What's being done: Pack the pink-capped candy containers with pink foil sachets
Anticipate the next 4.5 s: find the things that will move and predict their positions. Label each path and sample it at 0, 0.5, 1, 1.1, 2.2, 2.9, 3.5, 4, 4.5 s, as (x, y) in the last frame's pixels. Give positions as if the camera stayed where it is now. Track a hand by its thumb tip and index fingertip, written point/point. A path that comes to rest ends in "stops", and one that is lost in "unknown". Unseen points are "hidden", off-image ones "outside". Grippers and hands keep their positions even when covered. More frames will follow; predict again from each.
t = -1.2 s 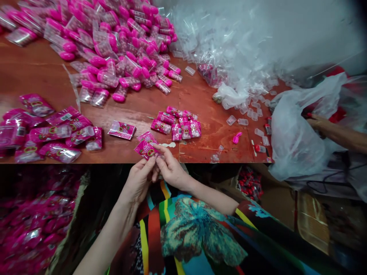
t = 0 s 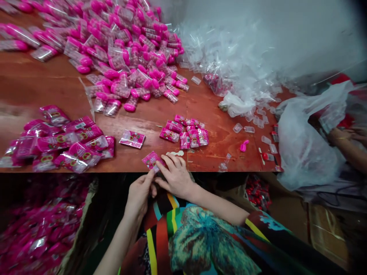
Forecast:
pink foil sachet: (153, 161) (149, 151) (126, 136) (129, 136) (143, 154) (148, 155) (153, 155) (154, 153) (161, 158)
pink-capped candy container: hidden hidden hidden hidden (162, 155) (169, 159) (167, 166) (166, 164) (163, 159)
left hand: (157, 169)/(158, 178) (155, 161)/(155, 171) (134, 137)/(131, 153) (136, 138)/(134, 152) (146, 155)/(147, 158) (151, 155)/(153, 158) (164, 157)/(166, 166) (167, 159)/(170, 166) (169, 160)/(167, 169)
right hand: (156, 180)/(156, 162) (153, 158)/(153, 146) (134, 119)/(125, 114) (134, 111)/(125, 107) (160, 158)/(162, 149) (175, 156)/(166, 152) (169, 159)/(164, 153) (171, 163)/(168, 153) (165, 166)/(164, 152)

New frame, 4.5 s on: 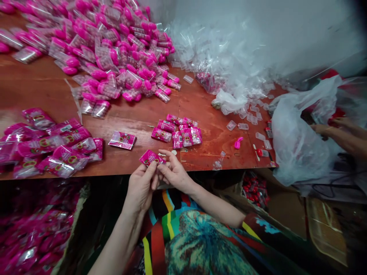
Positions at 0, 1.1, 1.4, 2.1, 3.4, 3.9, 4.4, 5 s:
pink foil sachet: (122, 141) (122, 141) (122, 141) (116, 140) (126, 155) (130, 150) (132, 150) (124, 146)
left hand: (158, 160)/(157, 170) (143, 155)/(148, 159) (139, 156)/(143, 154) (117, 146)/(120, 139) (122, 153)/(123, 154) (129, 153)/(130, 163) (134, 151)/(134, 163) (123, 148)/(118, 160)
right hand: (155, 166)/(155, 153) (61, 109)/(64, 98) (103, 125)/(102, 114) (121, 133)/(114, 129) (129, 148)/(123, 146) (134, 149)/(131, 142) (137, 147)/(131, 142) (143, 119)/(148, 115)

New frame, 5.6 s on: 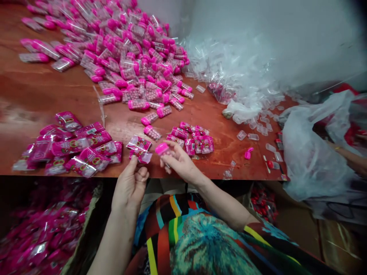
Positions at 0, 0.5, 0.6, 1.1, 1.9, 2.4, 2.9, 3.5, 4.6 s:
pink foil sachet: (141, 157) (146, 156) (146, 155) (146, 156) (157, 162) hidden hidden hidden hidden
pink-capped candy container: (165, 150) (162, 161) (162, 163) (160, 165) (160, 162) hidden hidden hidden hidden
pink foil sachet: (138, 144) (138, 144) (138, 144) (138, 144) (138, 144) (138, 144) (138, 142) (153, 155) (160, 161)
pink-capped candy container: (152, 133) (152, 133) (152, 133) (152, 133) (152, 133) (152, 133) (155, 130) (169, 143) (177, 157)
left hand: (139, 155)/(136, 162) (148, 155)/(147, 164) (151, 156)/(151, 166) (158, 160)/(160, 170) (164, 160)/(159, 175) (158, 159)/(159, 161) (150, 149)/(149, 142) (157, 167)/(161, 160) (169, 166)/(164, 175)
right hand: (162, 154)/(162, 142) (157, 169)/(160, 152) (157, 171)/(160, 152) (160, 169)/(159, 153) (160, 169)/(158, 159) (163, 135)/(161, 127) (156, 136)/(154, 127) (159, 147)/(166, 142) (165, 164)/(170, 156)

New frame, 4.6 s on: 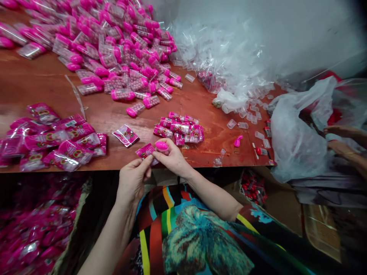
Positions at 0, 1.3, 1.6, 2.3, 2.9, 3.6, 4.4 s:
pink foil sachet: (146, 152) (145, 152) (148, 150) (144, 149) (145, 154) (162, 147) hidden
pink-capped candy container: (163, 147) (160, 156) (161, 159) (156, 158) (152, 159) (164, 148) hidden
left hand: (155, 156)/(151, 166) (148, 149)/(151, 163) (159, 155)/(158, 165) (154, 152)/(154, 163) (154, 153)/(155, 166) (170, 151)/(169, 159) (132, 144)/(133, 140)
right hand: (151, 155)/(156, 147) (154, 161)/(154, 151) (153, 166)/(153, 149) (153, 165)/(155, 148) (156, 164)/(153, 151) (168, 156)/(164, 144) (141, 137)/(136, 132)

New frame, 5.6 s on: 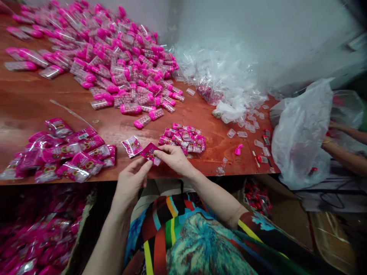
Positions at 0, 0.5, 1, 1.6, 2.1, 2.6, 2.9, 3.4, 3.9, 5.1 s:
pink foil sachet: (151, 153) (147, 150) (139, 156) (135, 159) (142, 161) (148, 162) (152, 162) (154, 160) (158, 159) (166, 163)
pink-capped candy container: (142, 121) (142, 121) (141, 123) (143, 131) (160, 164) (168, 166) (168, 165) (167, 165) (169, 167) (165, 164)
left hand: (151, 160)/(149, 159) (154, 152)/(152, 163) (141, 157)/(139, 166) (135, 159)/(130, 165) (140, 161)/(141, 163) (147, 160)/(148, 163) (151, 160)/(152, 164) (157, 159)/(159, 167) (168, 163)/(170, 170) (177, 171)/(175, 175)
right hand: (153, 152)/(149, 152) (151, 150)/(153, 158) (145, 119)/(137, 113) (143, 138)/(140, 127) (163, 163)/(157, 158) (176, 163)/(167, 160) (171, 168)/(171, 159) (169, 169)/(173, 163) (167, 174)/(169, 161) (173, 168)/(165, 166)

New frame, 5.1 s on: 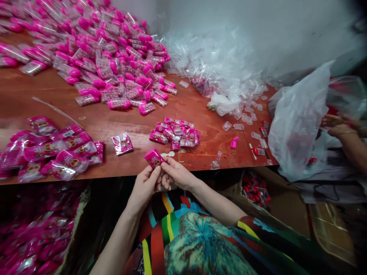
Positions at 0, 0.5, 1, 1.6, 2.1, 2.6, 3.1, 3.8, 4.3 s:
pink foil sachet: (154, 159) (156, 158) (158, 138) hidden hidden hidden hidden hidden hidden
pink-capped candy container: (156, 160) (157, 160) (158, 140) hidden hidden hidden hidden hidden hidden
pink foil sachet: (122, 144) (122, 144) (122, 144) (134, 144) (133, 149) (138, 147) (136, 148) (131, 142) (131, 149)
left hand: (165, 167)/(164, 171) (161, 169)/(161, 178) (161, 147)/(162, 156) (136, 151)/(140, 143) (134, 155)/(136, 149) (141, 155)/(141, 147) (138, 156)/(142, 153) (137, 143)/(136, 153) (133, 150)/(133, 153)
right hand: (161, 164)/(156, 163) (159, 173)/(147, 161) (165, 158)/(163, 133) (134, 145)/(126, 139) (143, 156)/(138, 151) (149, 152)/(144, 149) (150, 150)/(147, 148) (137, 143)/(134, 133) (158, 82)/(165, 79)

